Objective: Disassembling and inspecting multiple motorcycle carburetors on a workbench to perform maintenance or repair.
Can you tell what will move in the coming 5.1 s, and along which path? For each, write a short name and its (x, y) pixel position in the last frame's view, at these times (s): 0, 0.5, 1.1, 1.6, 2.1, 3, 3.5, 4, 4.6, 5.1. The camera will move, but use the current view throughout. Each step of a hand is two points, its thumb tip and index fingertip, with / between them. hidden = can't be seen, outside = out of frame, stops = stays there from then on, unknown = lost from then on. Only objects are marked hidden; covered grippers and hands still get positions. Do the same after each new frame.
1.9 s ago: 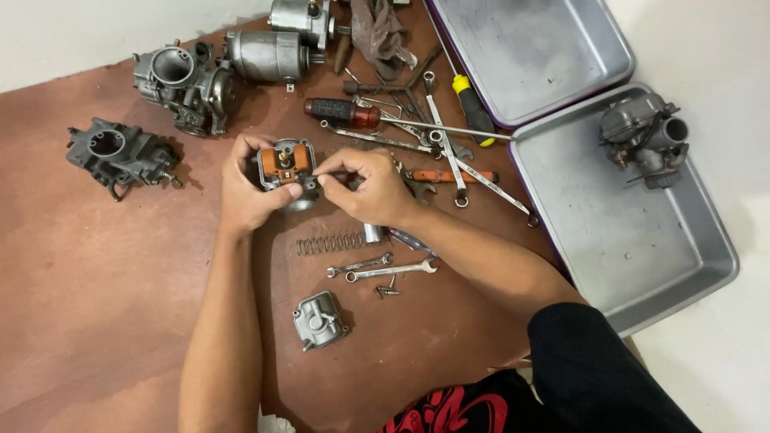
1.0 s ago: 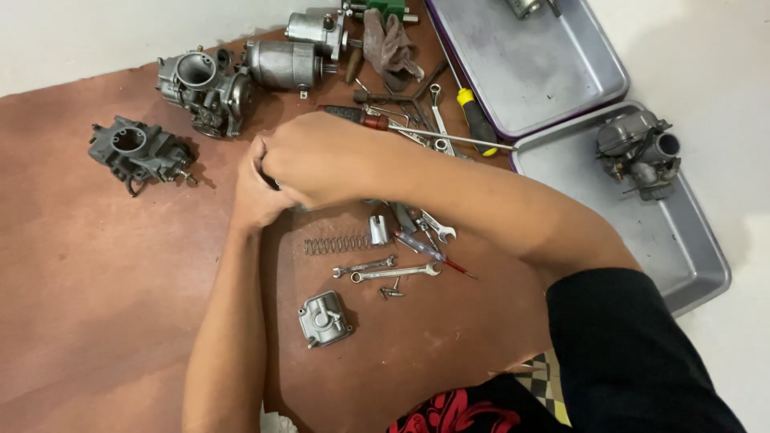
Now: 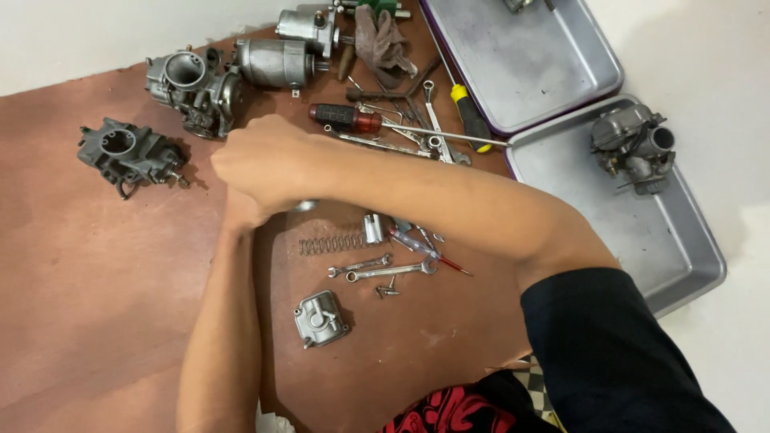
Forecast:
orange carburetor float: hidden (295, 163) (291, 160) (290, 159) (290, 158) (313, 169) (356, 210) (363, 214) (351, 254) (361, 252)
left hand: (307, 174)/(282, 140) (315, 193)/(281, 149) (306, 186)/(276, 148) stops
right hand: (257, 203)/(261, 184) (322, 246)/(341, 242) (362, 267)/(376, 280) (357, 289)/(334, 268) (355, 158)/(272, 123) (348, 176)/(298, 149) (367, 198)/(356, 185) (386, 208)/(358, 190) (381, 272)/(333, 240) (386, 262)/(329, 244)

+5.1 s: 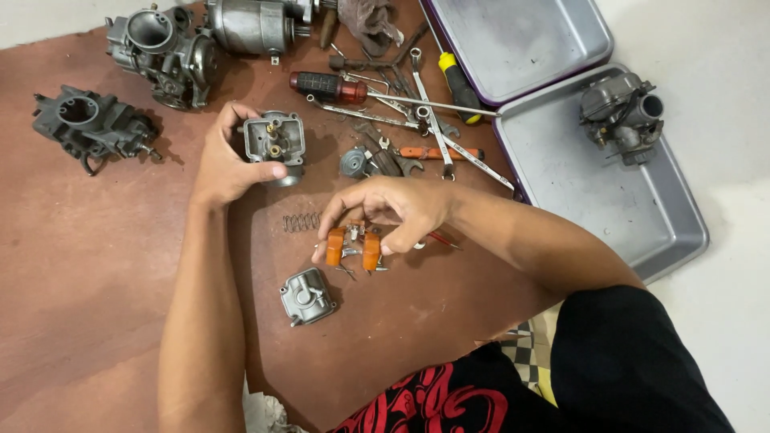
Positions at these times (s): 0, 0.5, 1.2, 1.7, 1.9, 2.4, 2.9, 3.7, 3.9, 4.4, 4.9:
orange carburetor float: (353, 247) (312, 241) (294, 253) (289, 259) stops
small red screwdriver with clear handle: (439, 238) (439, 238) (439, 238) (439, 238) (439, 238) (439, 238) (389, 213) (270, 57) (251, 57) (233, 35) (235, 45)
small brass carburetor jet: (273, 127) (272, 129) (272, 131) (270, 130) (271, 130) (272, 133) (272, 134) (276, 140) stops
left hand: (290, 177)/(259, 124) (290, 178)/(259, 125) (291, 182)/(261, 127) (290, 181)/(259, 125) (283, 175)/(257, 125) (291, 182)/(260, 129) (291, 184)/(260, 130) (289, 186)/(262, 135) stops
right hand: (378, 256)/(317, 237) (339, 257)/(299, 222) (316, 259)/(281, 236) (354, 143)/(331, 119) (383, 128)/(376, 124) (388, 180)/(412, 171) (388, 224)/(404, 211) outside outside (254, 22)/outside (254, 37)/(247, 7)

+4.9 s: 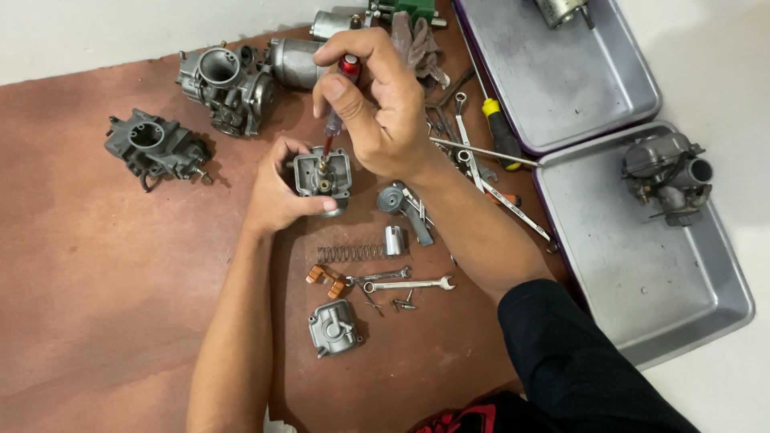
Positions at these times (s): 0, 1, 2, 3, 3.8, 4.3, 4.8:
open grey carburetor body: (322, 178) (319, 179) (316, 183) (304, 178) (315, 176) (313, 171) (318, 162)
small red screwdriver with clear handle: (337, 114) (325, 103) hidden hidden hidden (324, 116) (376, 156)
small brass carburetor jet: (322, 167) (319, 167) hidden hidden hidden hidden (317, 149)
left hand: (334, 207)/(308, 160) (332, 206)/(310, 158) (332, 207)/(309, 157) (327, 195)/(312, 150) (328, 196)/(309, 147) (333, 195)/(303, 151) (336, 186)/(301, 145)
right hand: (326, 80)/(324, 55) (295, 103)/(298, 74) (295, 100)/(281, 108) (304, 103)/(281, 95) (296, 95)/(287, 112) (306, 117)/(283, 108) (403, 162)/(375, 147)

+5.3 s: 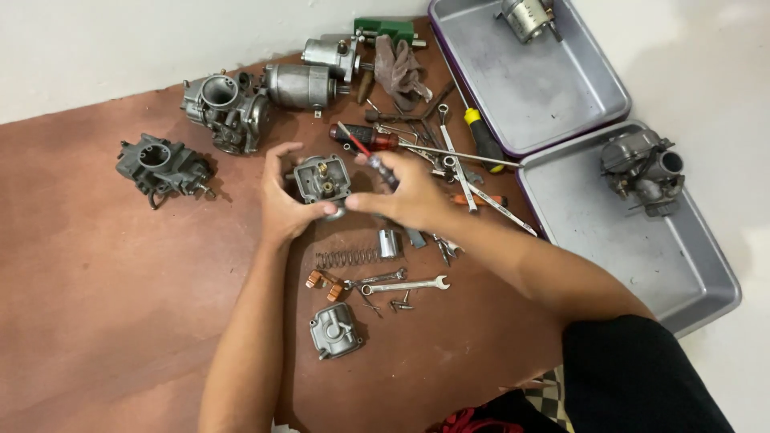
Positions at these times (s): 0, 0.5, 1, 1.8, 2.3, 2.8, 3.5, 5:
open grey carburetor body: (322, 184) (327, 182) (329, 180) (357, 169) (361, 170) (370, 174) (370, 179) (366, 179)
small red screwdriver with clear handle: (372, 159) (356, 162) (352, 157) (373, 151) (414, 150) (423, 157) (421, 167) hidden
small brass carburetor jet: (322, 170) (326, 163) (324, 165) (360, 155) (361, 156) (372, 161) (380, 157) (374, 159)
left hand: (342, 210)/(301, 142) (314, 203)/(311, 148) (314, 187)/(308, 155) (360, 187)/(341, 144) (370, 190)/(342, 152) (382, 199)/(351, 156) stops
right hand: (349, 203)/(355, 164) (348, 190)/(353, 187) (349, 182)/(338, 164) (363, 202)/(366, 147) (423, 159)/(412, 149) (419, 162)/(406, 152) (402, 167)/(385, 156) (398, 165)/(377, 158)

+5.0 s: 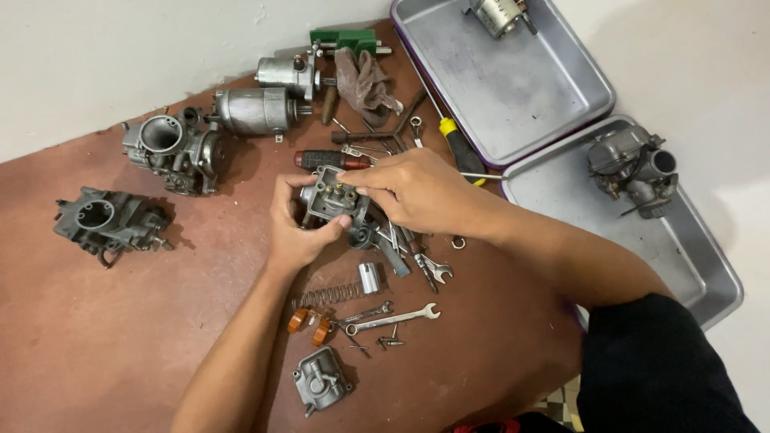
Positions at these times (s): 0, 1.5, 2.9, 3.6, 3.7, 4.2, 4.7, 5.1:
right hand: (365, 188)/(342, 182) (346, 200)/(335, 176) (343, 205)/(342, 181) (341, 206)/(342, 183) (339, 206)/(342, 183) (335, 181)/(339, 185) (338, 191)/(336, 187) (342, 185)/(337, 186)

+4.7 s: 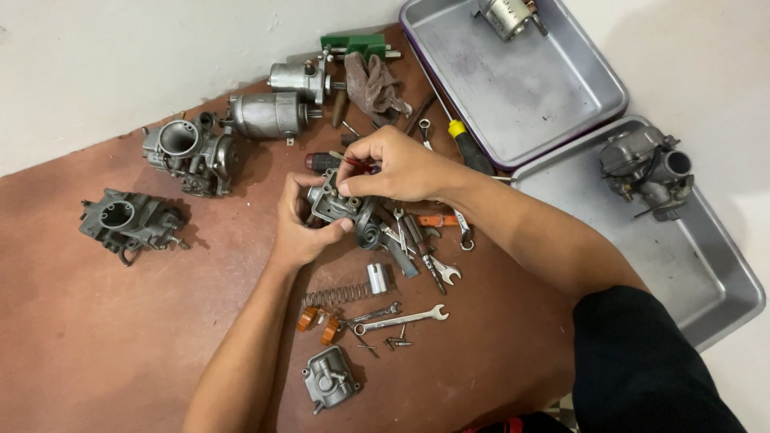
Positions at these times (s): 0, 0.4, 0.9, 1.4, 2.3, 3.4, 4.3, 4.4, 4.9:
small red screwdriver with clear handle: (361, 166) (361, 164) (361, 164) (365, 173) (363, 173) (365, 175) (372, 159) (371, 168) (386, 233)
right hand: (340, 193)/(339, 190) (345, 187)/(340, 189) (341, 188)/(342, 188) (344, 201)/(347, 187) (343, 197)/(342, 183) (346, 201)/(342, 189) (352, 182)/(350, 177) (348, 187)/(346, 185) (378, 246)/(370, 238)

